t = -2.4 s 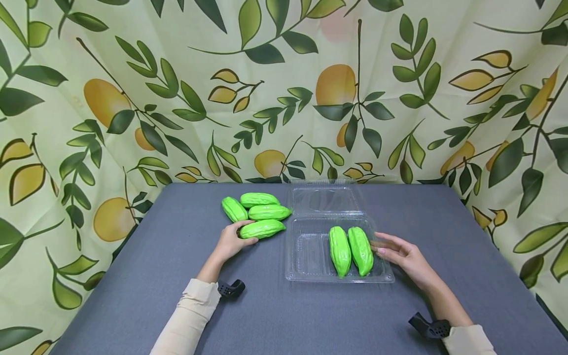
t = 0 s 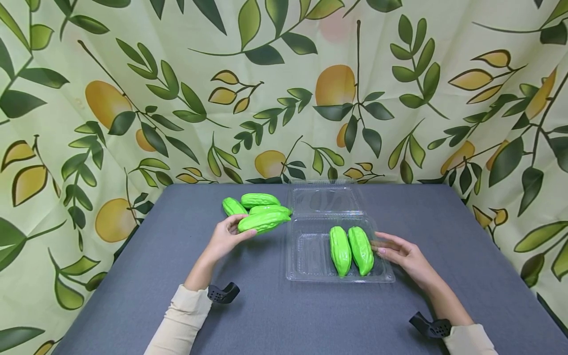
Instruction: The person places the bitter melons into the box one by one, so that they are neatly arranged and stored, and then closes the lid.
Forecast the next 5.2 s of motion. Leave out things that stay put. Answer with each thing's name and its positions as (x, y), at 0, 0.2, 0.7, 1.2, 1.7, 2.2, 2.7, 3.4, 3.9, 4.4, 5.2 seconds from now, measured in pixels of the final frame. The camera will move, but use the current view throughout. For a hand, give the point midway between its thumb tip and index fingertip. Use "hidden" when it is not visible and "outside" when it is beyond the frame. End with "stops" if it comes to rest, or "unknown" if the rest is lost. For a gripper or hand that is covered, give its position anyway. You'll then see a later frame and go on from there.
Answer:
green bitter melon: (263, 222) (264, 221) (267, 220) (273, 219) (279, 221) (284, 220) (291, 223) (294, 226) (299, 229) (304, 233) (312, 237)
left hand: (253, 225) (254, 224) (258, 221) (264, 218) (268, 215) (274, 213) (279, 216) (285, 213) (293, 213) (300, 215) (311, 217)

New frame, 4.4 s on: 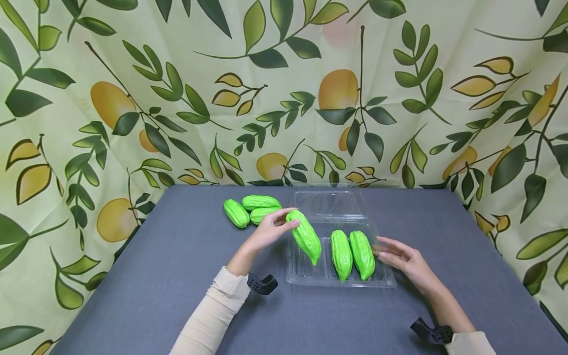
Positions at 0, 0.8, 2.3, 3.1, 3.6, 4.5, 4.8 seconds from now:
green bitter melon: (305, 236) (313, 240) (326, 251) (324, 256) stops
left hand: (301, 218) (312, 219) (330, 231) (329, 238) (325, 233) (307, 226) (299, 221)

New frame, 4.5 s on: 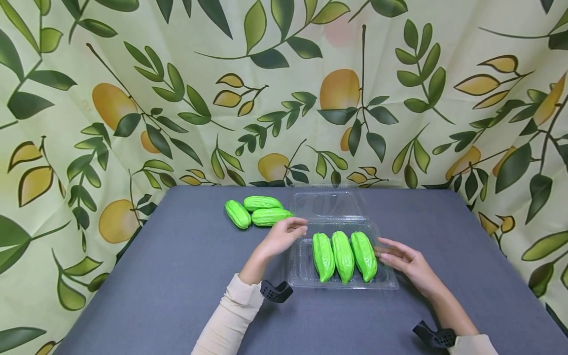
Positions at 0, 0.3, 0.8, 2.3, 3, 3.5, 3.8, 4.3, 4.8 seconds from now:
left hand: (309, 227) (300, 222) (283, 214) (264, 215) (268, 217) (269, 220) (270, 220) (267, 217) (267, 216)

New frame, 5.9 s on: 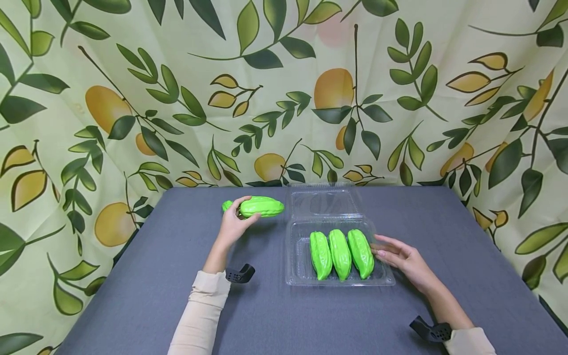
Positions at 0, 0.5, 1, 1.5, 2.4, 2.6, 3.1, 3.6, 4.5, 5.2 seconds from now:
green bitter melon: (262, 207) (263, 208) (268, 209) (276, 214) (284, 223) (287, 227) (294, 233) (296, 240) (301, 247) (303, 250)
left hand: (257, 206) (256, 204) (260, 204) (264, 206) (274, 208) (278, 210) (287, 215) (293, 222) (301, 228) (304, 232)

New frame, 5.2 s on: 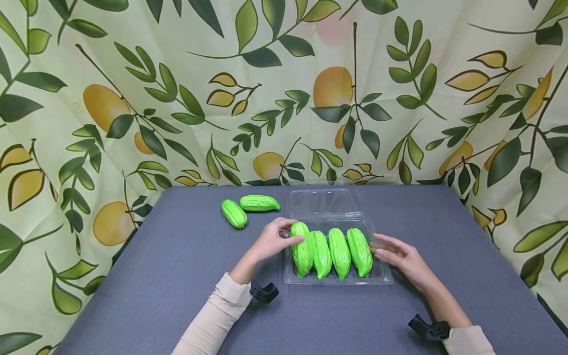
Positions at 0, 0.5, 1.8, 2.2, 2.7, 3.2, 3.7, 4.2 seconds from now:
left hand: (303, 231) (303, 234) (294, 228) (284, 224) (271, 220) (258, 217) (237, 212) (231, 212)

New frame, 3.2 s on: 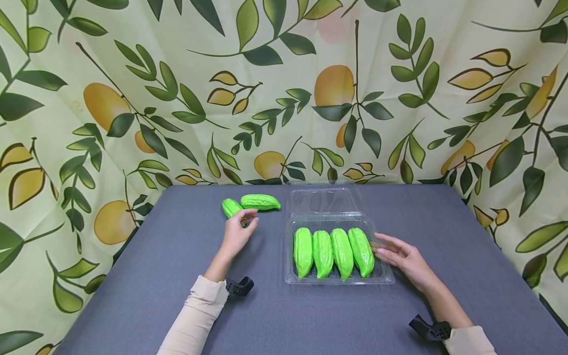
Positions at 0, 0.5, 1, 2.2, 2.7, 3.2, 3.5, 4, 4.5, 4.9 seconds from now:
green bitter melon: (232, 208) (232, 208) (234, 212) (234, 210) (234, 209) (238, 206) (243, 207) (252, 210) (262, 214) (270, 218)
left hand: (259, 216) (238, 211) (232, 211) (229, 213) (229, 212) (234, 209) (241, 210) (251, 214) (262, 219) (269, 223)

